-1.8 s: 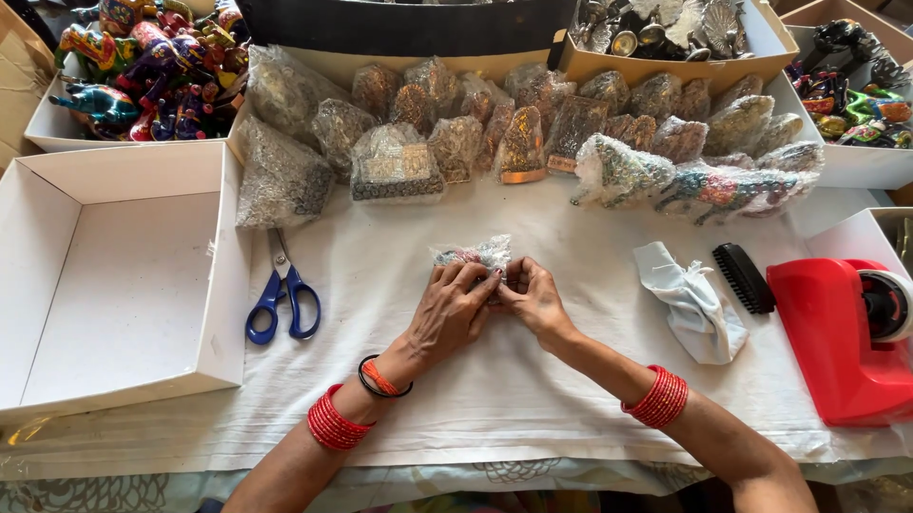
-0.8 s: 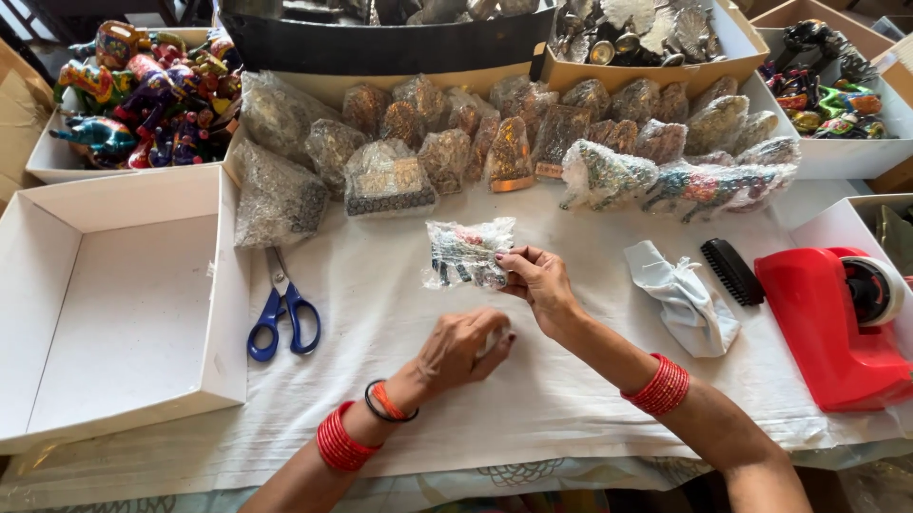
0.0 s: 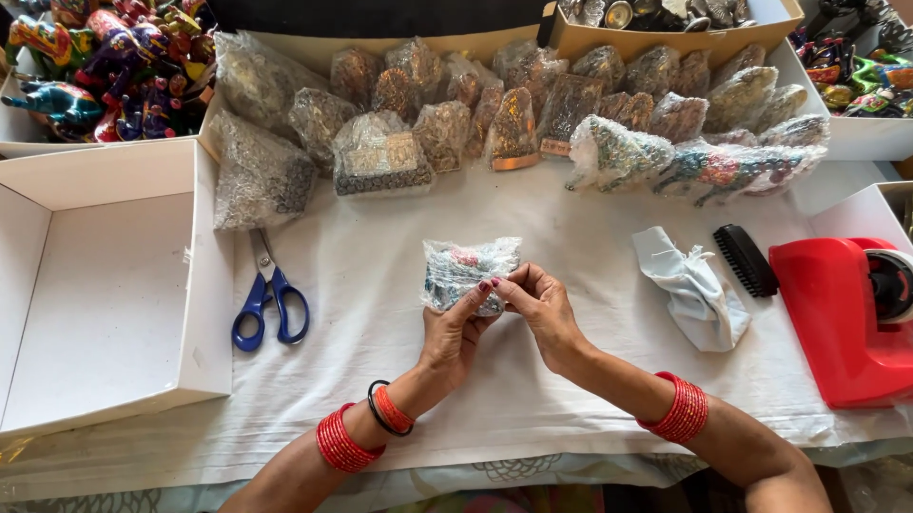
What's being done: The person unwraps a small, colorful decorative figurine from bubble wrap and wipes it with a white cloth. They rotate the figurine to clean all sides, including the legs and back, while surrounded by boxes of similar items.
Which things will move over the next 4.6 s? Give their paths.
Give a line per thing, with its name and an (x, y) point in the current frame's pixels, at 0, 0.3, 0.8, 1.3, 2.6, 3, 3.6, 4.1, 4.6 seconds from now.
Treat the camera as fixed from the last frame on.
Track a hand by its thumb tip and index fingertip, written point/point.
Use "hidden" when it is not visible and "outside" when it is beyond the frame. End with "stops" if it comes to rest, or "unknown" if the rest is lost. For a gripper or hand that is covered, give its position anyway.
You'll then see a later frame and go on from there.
bubble-wrapped figurine: (469, 274) (470, 274) (480, 277) (495, 285) stops
left hand: (482, 285)/(480, 272) (483, 286)/(480, 274) (494, 295)/(491, 281) (509, 309)/(504, 291) (512, 310)/(509, 293) stops
right hand: (501, 283)/(507, 289) (510, 279)/(507, 291) (611, 305)/(599, 297) (776, 405)/(771, 383) (777, 478)/(802, 441) (785, 463)/(793, 447) (801, 449)/(809, 443) (785, 452)/(790, 446) (854, 415)/(852, 403)

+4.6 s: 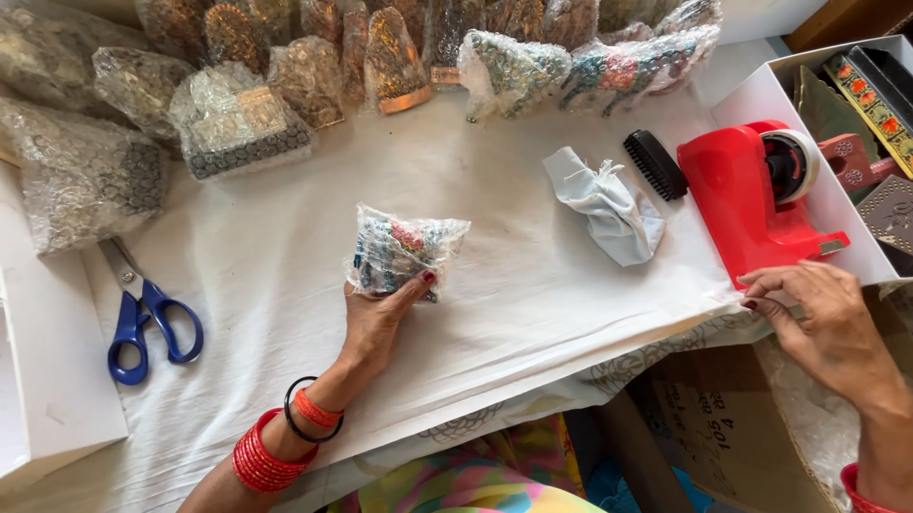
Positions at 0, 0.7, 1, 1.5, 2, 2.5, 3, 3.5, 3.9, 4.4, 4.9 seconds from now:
bubble-wrapped figurine: (405, 252) (395, 249) (387, 250) (373, 267) (375, 258) (382, 256) (381, 250) (377, 249) (378, 243) stops
piece of clear tape: (742, 296) (650, 244) (451, 251) (363, 254) hidden hidden hidden hidden hidden hidden hidden
left hand: (425, 279)/(417, 257) (416, 276)/(409, 256) (407, 270)/(404, 253) (415, 273)/(414, 263) (413, 269)/(418, 259) (417, 270)/(421, 262) (406, 271)/(412, 256) (384, 261)/(402, 257) (374, 250)/(390, 250) (375, 249)/(390, 253) (378, 252)/(394, 256)
right hand: (756, 305)/(755, 294) (667, 261)/(660, 243) (476, 245)/(465, 231) (382, 259)/(378, 254) (420, 269)/(407, 260) (440, 266)/(405, 260) (435, 286)/(416, 275) (438, 294)/(423, 284) (438, 301)/(412, 289) (433, 297)/(421, 286) (412, 289)/(400, 283)

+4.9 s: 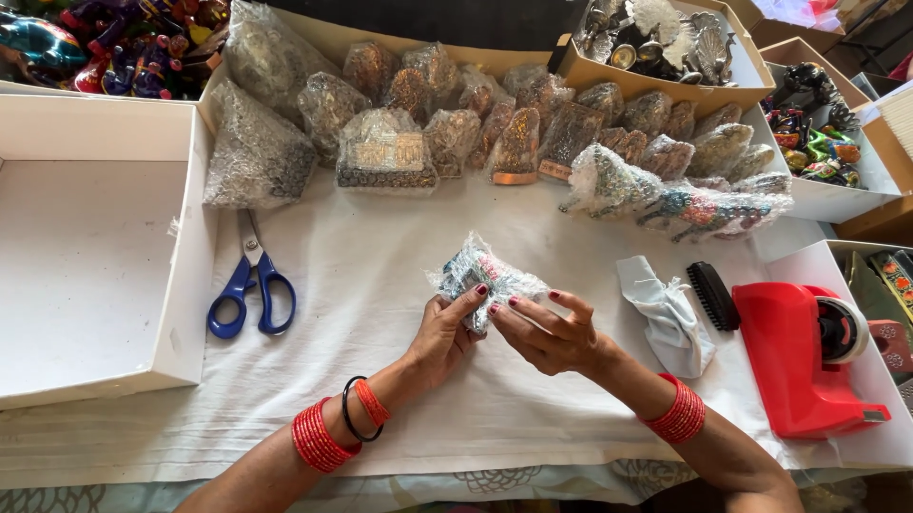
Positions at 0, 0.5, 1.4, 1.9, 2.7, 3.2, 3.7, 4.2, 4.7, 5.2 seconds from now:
bubble-wrapped figurine: (485, 281) (491, 282) (507, 306) (513, 276) (487, 274) (482, 272) (474, 268) (485, 258) (519, 176) (519, 177)
left hand: (479, 288)/(487, 296) (484, 291)/(491, 300) (479, 286)/(500, 317) (517, 327)/(499, 262) (468, 275)/(455, 235) (478, 296)/(457, 233) (474, 289)/(465, 258) (486, 296)/(460, 236) (478, 286)/(461, 246) (483, 287)/(468, 254)
right hand: (497, 327)/(492, 319) (571, 271)/(578, 233) (533, 294)/(511, 281) (532, 287)/(522, 254) (534, 282)/(530, 234) (511, 306)/(515, 237) (493, 301)/(487, 248) (500, 273)/(501, 232) (531, 196)/(536, 159) (531, 194)/(537, 156)

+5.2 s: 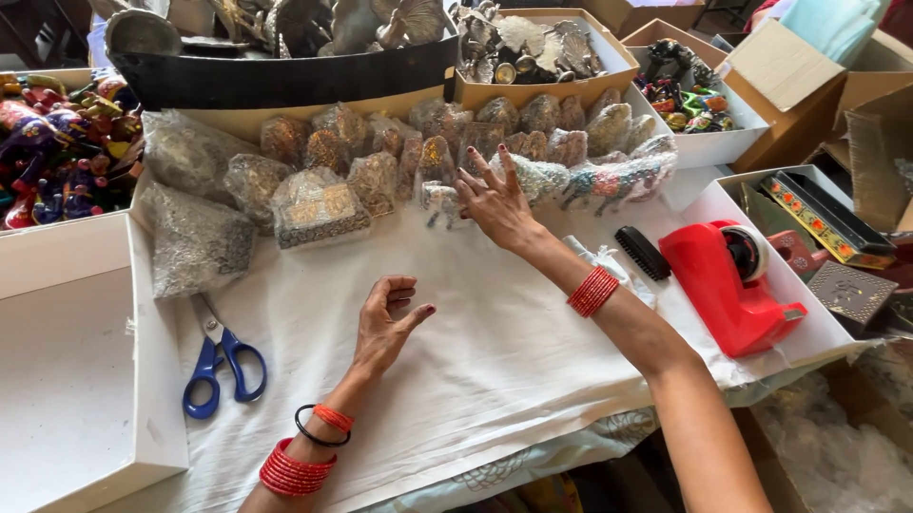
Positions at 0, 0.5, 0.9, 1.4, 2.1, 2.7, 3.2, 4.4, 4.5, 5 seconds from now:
white cloth: (611, 266) (611, 266) (611, 266) (611, 266) (601, 285) (483, 319) (427, 349) (394, 333) (401, 336) (420, 363)
purple and red painted animal figurine: hidden hidden hidden hidden hidden hidden hidden (3, 75) outside (270, 204)
left hand: (435, 309)/(415, 283) (435, 311)/(417, 284) (433, 310)/(414, 282) (436, 310)/(419, 286) (436, 308)/(421, 285) (417, 319)/(407, 300) (144, 176)/(127, 164) outside outside (239, 154)/(224, 119)
right hand: (462, 213)/(457, 179) (475, 211)/(484, 138) (572, 300)/(555, 296) (705, 249)/(699, 212) (618, 304)/(600, 271) (528, 290)/(510, 278) (400, 330)/(387, 327) (400, 326)/(395, 329) (404, 325)/(398, 330) (425, 380)/(380, 349)

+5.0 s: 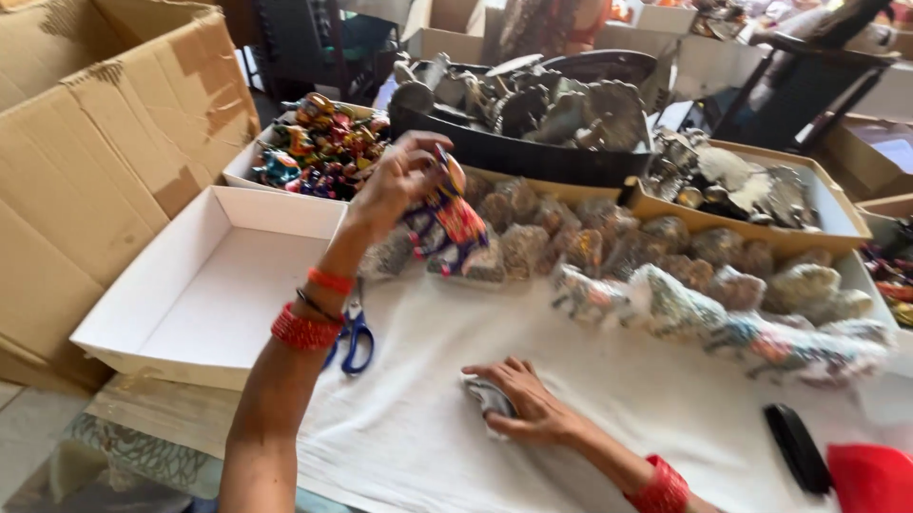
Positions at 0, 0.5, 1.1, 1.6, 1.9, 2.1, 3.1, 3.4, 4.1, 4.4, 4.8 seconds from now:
white cloth: (492, 403) (543, 376) (504, 361) (495, 327) (491, 359) (493, 366) (497, 331) (575, 293) (535, 353) (586, 297) (539, 346)
purple and red painted animal figurine: (448, 217) (512, 327) (496, 314) (493, 369) (522, 344) (540, 355) (560, 336) (547, 333) (557, 327) (552, 333) (558, 328)
left hand: (445, 171)/(448, 145) (506, 283)/(524, 274) (488, 282)/(506, 290) (477, 289)/(496, 307) (494, 303)/(543, 325) (546, 348)/(568, 350) (537, 360)/(542, 324) (536, 350)/(536, 330) (524, 356)/(526, 340) (537, 352)/(537, 328) (524, 350)/(533, 327)
right hand: (489, 422)/(468, 372) (550, 350)/(541, 318) (491, 410)/(481, 398) (521, 367)/(521, 352) (500, 400)/(486, 365) (494, 402)/(491, 366) (510, 359)/(496, 340) (588, 324)/(598, 296) (546, 373)/(518, 350) (596, 339)/(589, 311) (537, 373)/(512, 354)

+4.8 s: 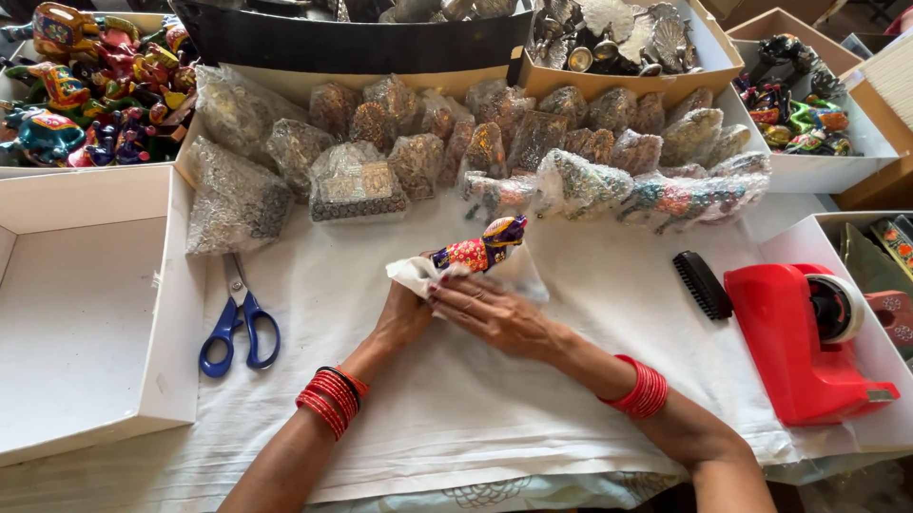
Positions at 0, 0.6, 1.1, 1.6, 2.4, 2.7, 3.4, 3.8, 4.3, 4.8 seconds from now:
white cloth: (456, 279) (425, 285) (419, 291) (493, 268) (501, 287) (471, 300) (470, 264) (467, 267) (474, 285) (474, 281)
purple and red painted animal figurine: (469, 254) (477, 267) (476, 258) (465, 244) (465, 259) (445, 261) (437, 255) (439, 255) (440, 256) (447, 263)
left hand: (443, 288)/(445, 262) (446, 283)/(450, 275) (455, 299)/(456, 259) (457, 292)/(448, 249) (447, 279)/(444, 255) (431, 264)/(438, 261) (437, 275)/(438, 237) (450, 280)/(453, 255) stops
right hand: (464, 310)/(434, 303) (469, 302)/(449, 287) (466, 312)/(430, 301) (526, 277)/(508, 279) (482, 315)/(462, 312) (495, 300)/(480, 309) (501, 285)/(479, 256) (484, 304)/(459, 274) (493, 302)/(468, 281) (484, 305)/(480, 277)

